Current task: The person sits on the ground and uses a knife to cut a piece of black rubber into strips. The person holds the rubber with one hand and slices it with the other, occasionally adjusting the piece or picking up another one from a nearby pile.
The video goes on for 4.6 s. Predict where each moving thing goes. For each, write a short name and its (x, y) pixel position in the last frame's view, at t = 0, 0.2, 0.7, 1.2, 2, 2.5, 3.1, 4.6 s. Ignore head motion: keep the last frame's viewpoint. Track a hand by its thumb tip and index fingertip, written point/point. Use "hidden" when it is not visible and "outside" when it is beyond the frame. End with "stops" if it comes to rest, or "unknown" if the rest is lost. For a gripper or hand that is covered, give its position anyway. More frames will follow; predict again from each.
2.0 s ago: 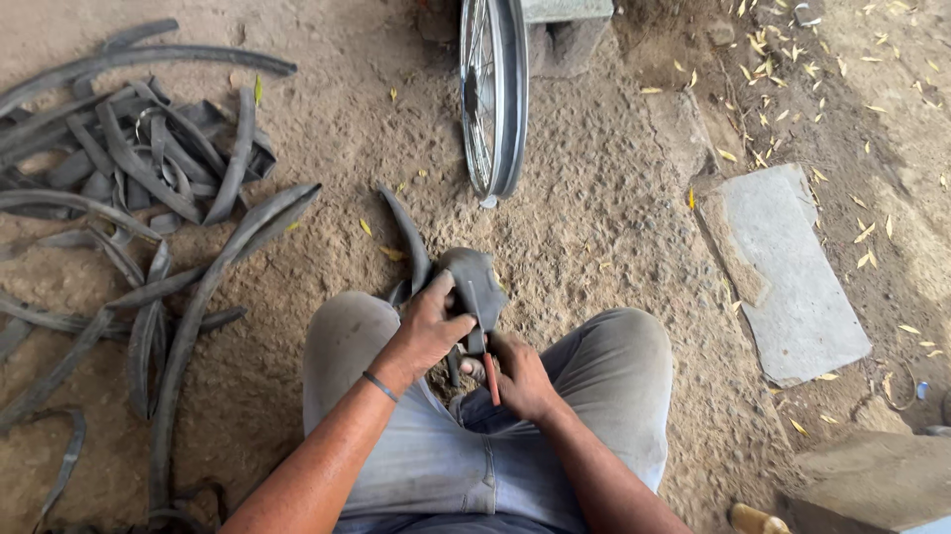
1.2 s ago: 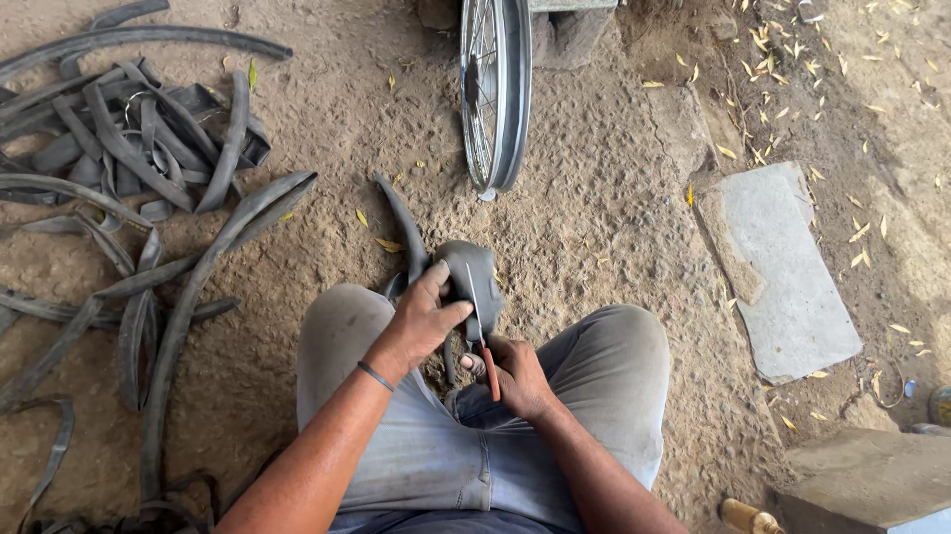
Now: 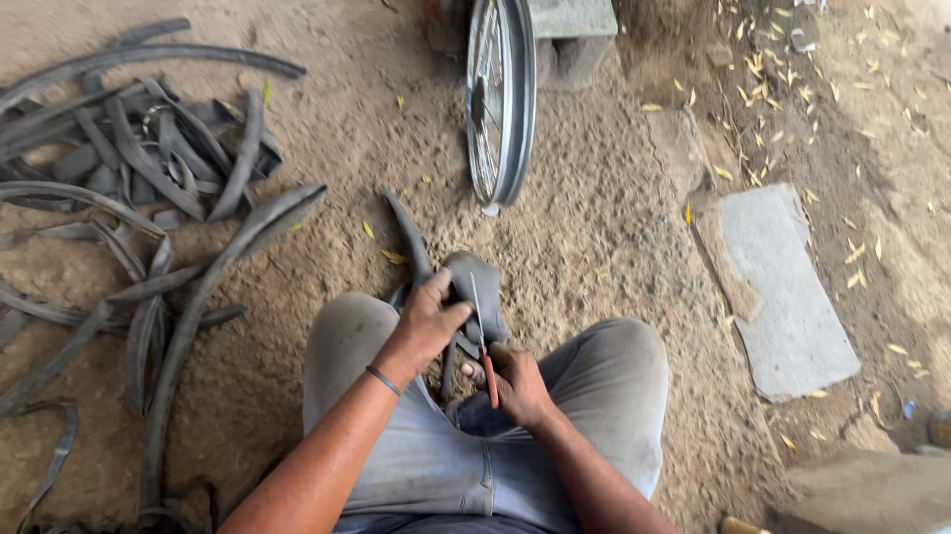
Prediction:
left hand: (470, 310)/(467, 291) (471, 311)/(453, 268) (470, 306)/(464, 264) (478, 318)/(476, 274) (480, 317)/(485, 281) (474, 308)/(479, 279) (472, 317)/(478, 287) (465, 304)/(471, 280)

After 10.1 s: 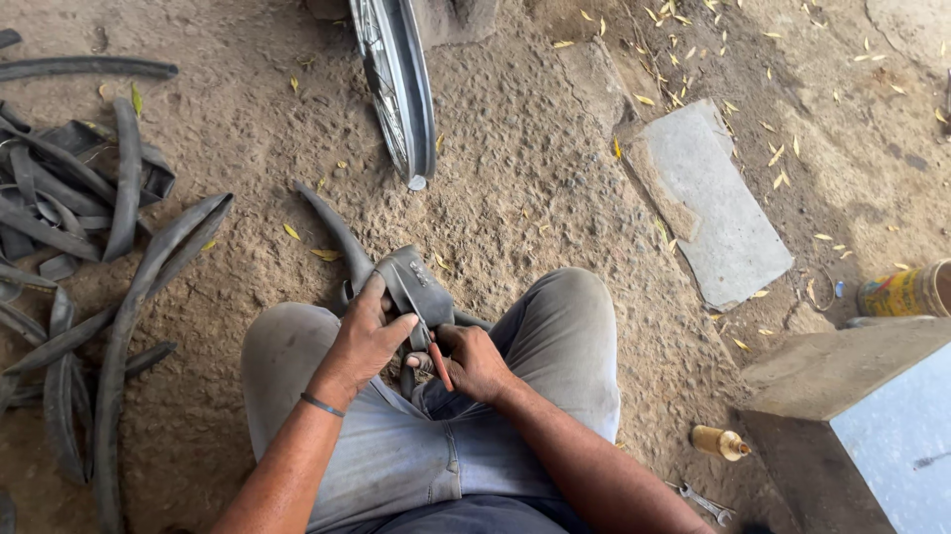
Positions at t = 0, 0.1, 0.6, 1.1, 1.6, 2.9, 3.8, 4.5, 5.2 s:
wide black rubber inner tube piece: (415, 285) (416, 284) (407, 280) (416, 284) (404, 276) (409, 286) (412, 271) (407, 275) (415, 257)
left hand: (412, 318)/(407, 271) (414, 319)/(411, 276) (400, 303)/(399, 265) (409, 313)/(406, 274) (401, 301)/(398, 264) (406, 312)/(400, 280) (411, 309)/(406, 267) (404, 305)/(405, 267) (411, 292)/(401, 249)

